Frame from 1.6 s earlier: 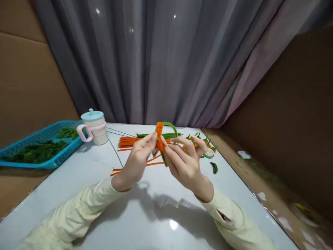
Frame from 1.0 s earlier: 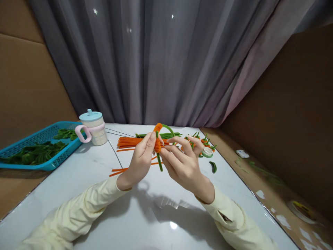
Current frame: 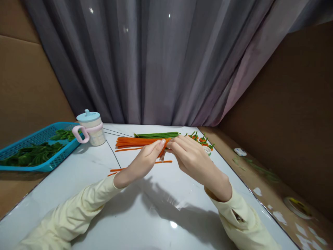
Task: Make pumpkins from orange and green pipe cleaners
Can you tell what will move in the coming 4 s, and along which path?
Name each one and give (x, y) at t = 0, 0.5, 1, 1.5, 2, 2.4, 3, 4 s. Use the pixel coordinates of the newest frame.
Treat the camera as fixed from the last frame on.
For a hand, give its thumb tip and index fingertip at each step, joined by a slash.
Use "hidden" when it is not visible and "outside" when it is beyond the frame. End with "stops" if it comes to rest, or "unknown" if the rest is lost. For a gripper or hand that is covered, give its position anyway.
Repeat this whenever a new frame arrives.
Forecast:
left hand: (165, 140)/(163, 155) (167, 141)/(161, 154) (168, 142)/(160, 157) (168, 142)/(163, 152) (171, 145)/(167, 154) (171, 150)/(166, 149) (171, 153)/(168, 150) (169, 146)/(169, 149)
right hand: (175, 146)/(169, 154) (183, 143)/(175, 151) (172, 149)/(174, 148) (174, 144)/(173, 152) (173, 148)/(171, 151) (171, 148)/(171, 154) (175, 147)/(173, 153) (174, 148)/(171, 154)

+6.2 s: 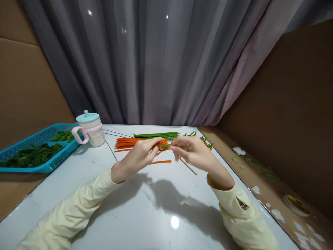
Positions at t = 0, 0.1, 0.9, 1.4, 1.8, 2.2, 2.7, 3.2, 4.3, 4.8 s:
left hand: (157, 145)/(166, 141) (157, 144)/(165, 140) (154, 142)/(159, 140) (156, 147)/(159, 147) (157, 150)/(160, 147) (165, 148)/(165, 145) (166, 145)/(167, 143) (164, 146)/(167, 143) (164, 147)/(166, 144) (163, 152)/(169, 147)
right hand: (170, 147)/(172, 153) (170, 146)/(173, 153) (170, 147)/(169, 149) (163, 149)/(162, 149) (166, 149)/(163, 151) (170, 144)/(165, 144) (169, 144)/(165, 141) (169, 143)/(166, 141) (168, 142)/(166, 142) (173, 152)/(171, 144)

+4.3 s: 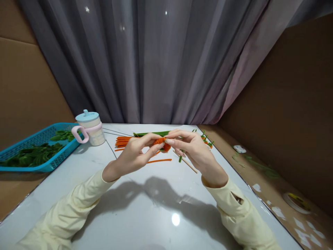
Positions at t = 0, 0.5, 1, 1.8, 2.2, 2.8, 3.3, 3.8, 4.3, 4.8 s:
orange pipe cleaner coil threaded on a green stem: (161, 142) (165, 147) (168, 151) (169, 151) (169, 153) (170, 154) stops
left hand: (163, 146)/(165, 143) (162, 151)/(168, 145) (161, 154)/(170, 151) (167, 148)/(169, 145) (168, 152)/(170, 150) (168, 154)/(171, 151) stops
right hand: (167, 140)/(165, 140) (171, 150)/(170, 142) (174, 154)/(168, 152) (178, 147)/(176, 152) (178, 149)/(174, 159) (178, 150)/(173, 161) (180, 151)/(174, 162) (183, 150)/(174, 160) (184, 148)/(174, 159) (179, 147)/(172, 156)

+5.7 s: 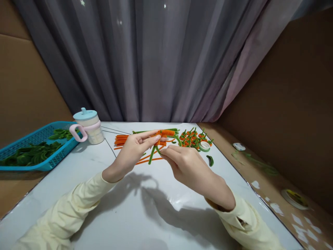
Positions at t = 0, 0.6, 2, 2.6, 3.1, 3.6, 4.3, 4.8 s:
orange pipe cleaner coil threaded on a green stem: (163, 135) (162, 140) (162, 155) (162, 158) (162, 150) (158, 138) (155, 139) (155, 138)
left hand: (162, 136)/(163, 130) (161, 141)/(167, 133) (166, 146)/(163, 167) (166, 153)/(160, 171) (163, 144)/(164, 158) (157, 136)/(163, 139) (160, 137)/(161, 142) (158, 133)/(160, 138)

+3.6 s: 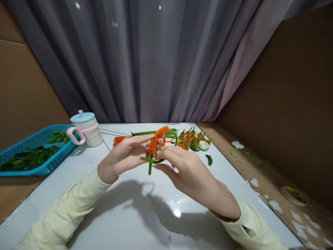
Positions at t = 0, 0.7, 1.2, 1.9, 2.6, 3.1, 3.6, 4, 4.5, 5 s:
orange pipe cleaner coil threaded on a green stem: (156, 138) (153, 139) (153, 139) (151, 134) (157, 140) (156, 138) (157, 134) (157, 134) (158, 132) (156, 130)
left hand: (155, 137)/(161, 139) (158, 137)/(158, 143) (155, 134)/(158, 138) (152, 134)/(152, 134) (154, 137)/(165, 139) (155, 139)/(162, 138) (154, 135)/(162, 132) (154, 135)/(162, 132) (154, 134)/(161, 131) (152, 133)/(158, 128)
right hand: (158, 164)/(156, 163) (169, 163)/(167, 174) (168, 162)/(168, 174) (159, 159)/(161, 171) (169, 154)/(169, 165) (169, 153)/(169, 164) (170, 148)/(169, 159) (170, 148)/(169, 159) (166, 145)/(163, 153) (166, 146)/(161, 152)

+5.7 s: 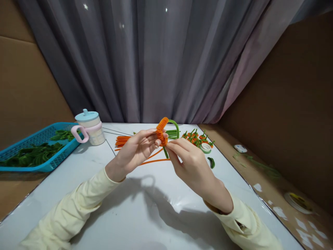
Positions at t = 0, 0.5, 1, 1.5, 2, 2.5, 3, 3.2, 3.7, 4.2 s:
right hand: (168, 147)/(164, 154) (168, 147)/(163, 153) (168, 146)/(162, 149) (168, 146)/(161, 149) (168, 145)/(161, 147) (168, 146)/(160, 146) (168, 145)/(160, 147) (168, 145)/(160, 147) (168, 142)/(160, 142) (167, 140)/(160, 142)

